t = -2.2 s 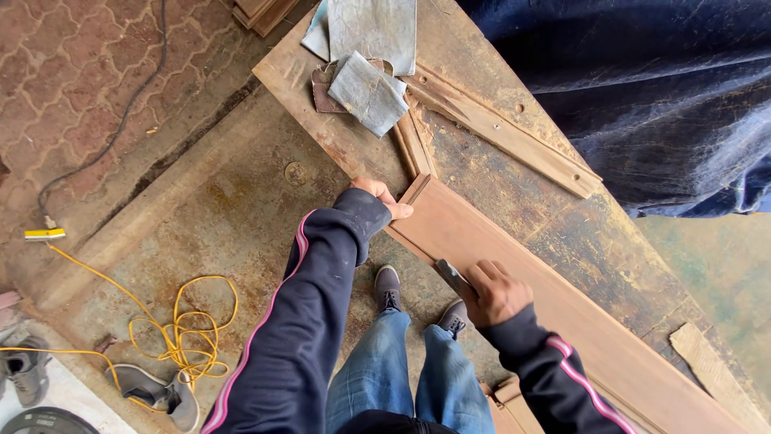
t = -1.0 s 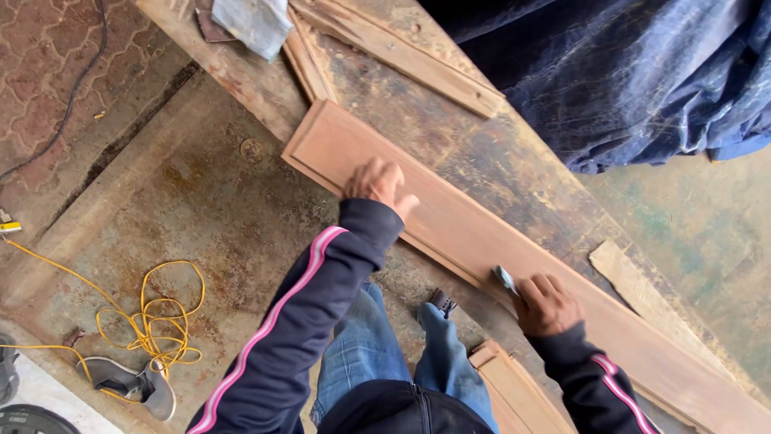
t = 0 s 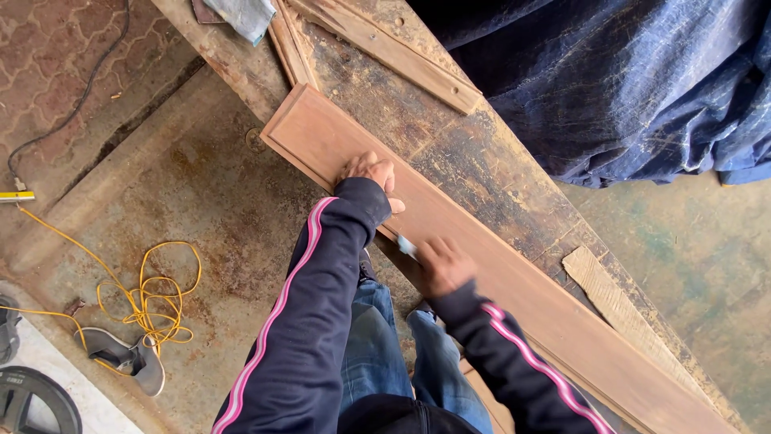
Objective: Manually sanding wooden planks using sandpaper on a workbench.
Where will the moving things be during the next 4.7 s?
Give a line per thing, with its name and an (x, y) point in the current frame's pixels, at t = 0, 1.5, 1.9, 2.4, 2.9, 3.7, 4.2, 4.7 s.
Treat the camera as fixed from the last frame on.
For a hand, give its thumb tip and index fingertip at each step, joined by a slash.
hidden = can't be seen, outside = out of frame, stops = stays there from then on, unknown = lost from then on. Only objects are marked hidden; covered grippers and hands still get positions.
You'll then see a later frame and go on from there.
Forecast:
folded pale blue sandpaper: (410, 248) (520, 328) (465, 282) (385, 228) (416, 252) (511, 323) (502, 321) (545, 350)
left hand: (397, 205)/(383, 186) (439, 250)/(428, 232) (414, 223)/(405, 213) (364, 193)/(349, 183) (364, 191)/(350, 182) (472, 277)/(460, 261) stops
right hand: (419, 262)/(421, 255) (525, 327)/(532, 330) (470, 286)/(479, 287) (401, 244)/(404, 240) (433, 263)/(436, 265) (523, 338)/(526, 334) (514, 332)/(519, 329) (560, 367)/(561, 359)

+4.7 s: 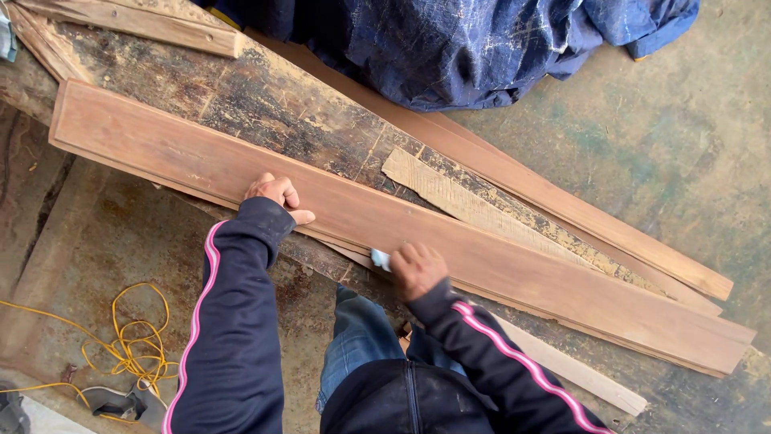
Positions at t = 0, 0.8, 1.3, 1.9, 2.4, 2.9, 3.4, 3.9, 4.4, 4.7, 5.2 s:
folded pale blue sandpaper: (383, 260) (449, 286) (409, 270) (394, 267) (488, 325) (360, 316) (407, 259) (448, 275) (467, 278) (477, 275) (372, 224)
left hand: (308, 218)/(288, 206) (307, 217)/(286, 203) (306, 218)/(285, 204) (303, 217)/(283, 203) (345, 260)/(339, 235) (349, 302)/(352, 304) (279, 213)/(272, 147) (278, 225)/(272, 145) stops
right hand: (403, 273)/(400, 264) (462, 295)/(460, 288) (428, 283)/(425, 274) (415, 282)/(414, 273) (486, 322)/(495, 326) (374, 347)/(364, 313) (408, 281)/(419, 251) (435, 286)/(457, 264) (453, 285)/(472, 267) (463, 283)/(474, 266) (371, 253)/(372, 221)

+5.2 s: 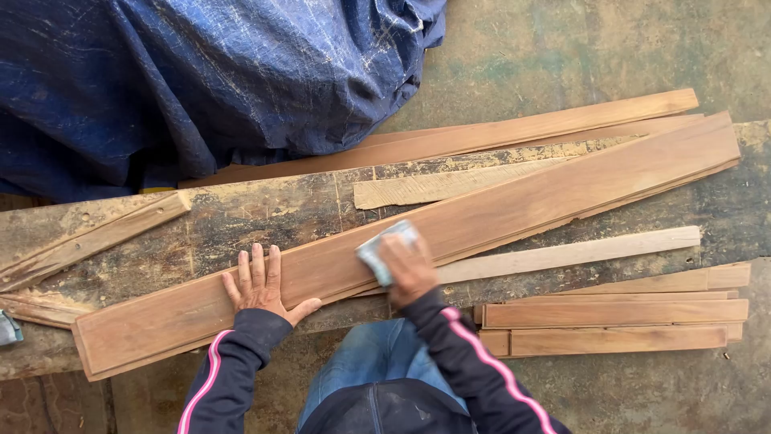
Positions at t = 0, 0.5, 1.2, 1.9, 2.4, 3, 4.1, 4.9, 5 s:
folded pale blue sandpaper: (388, 251) (394, 267) (585, 199) (680, 161) (723, 162) (681, 143) (579, 182) (377, 249) (336, 276)
left hand: (318, 307)/(271, 251) (318, 307)/(272, 251) (315, 306)/(270, 248) (395, 280)/(360, 225) (388, 276)/(359, 228) (395, 279)/(361, 232) (299, 316)/(249, 261) (287, 317)/(242, 264) (287, 318)/(242, 264)
right hand: (404, 273)/(386, 248) (415, 278)/(400, 253) (555, 208)/(565, 196) (642, 171)/(652, 159) (689, 168)/(699, 159) (647, 156)/(658, 138) (555, 194)/(557, 183) (393, 262)/(388, 231) (364, 288)/(349, 255)

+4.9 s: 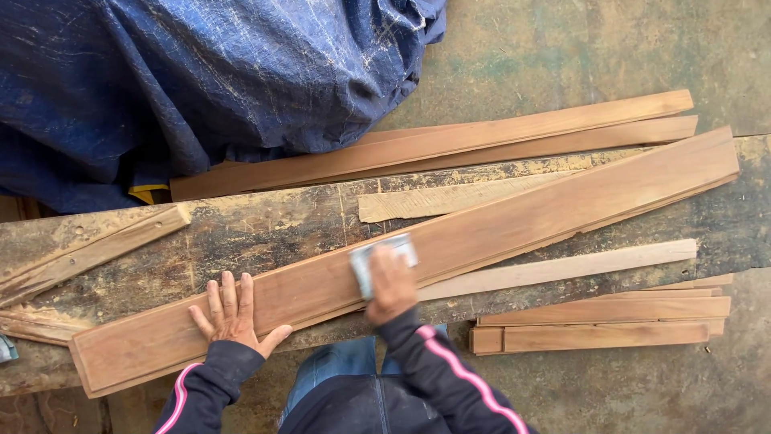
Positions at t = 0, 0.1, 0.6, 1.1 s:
folded pale blue sandpaper: (382, 264) (340, 292) (338, 306) (357, 292)
right hand: (398, 277)/(393, 246) (369, 303)/(354, 271) (356, 317)/(344, 287) (385, 306)/(371, 269)

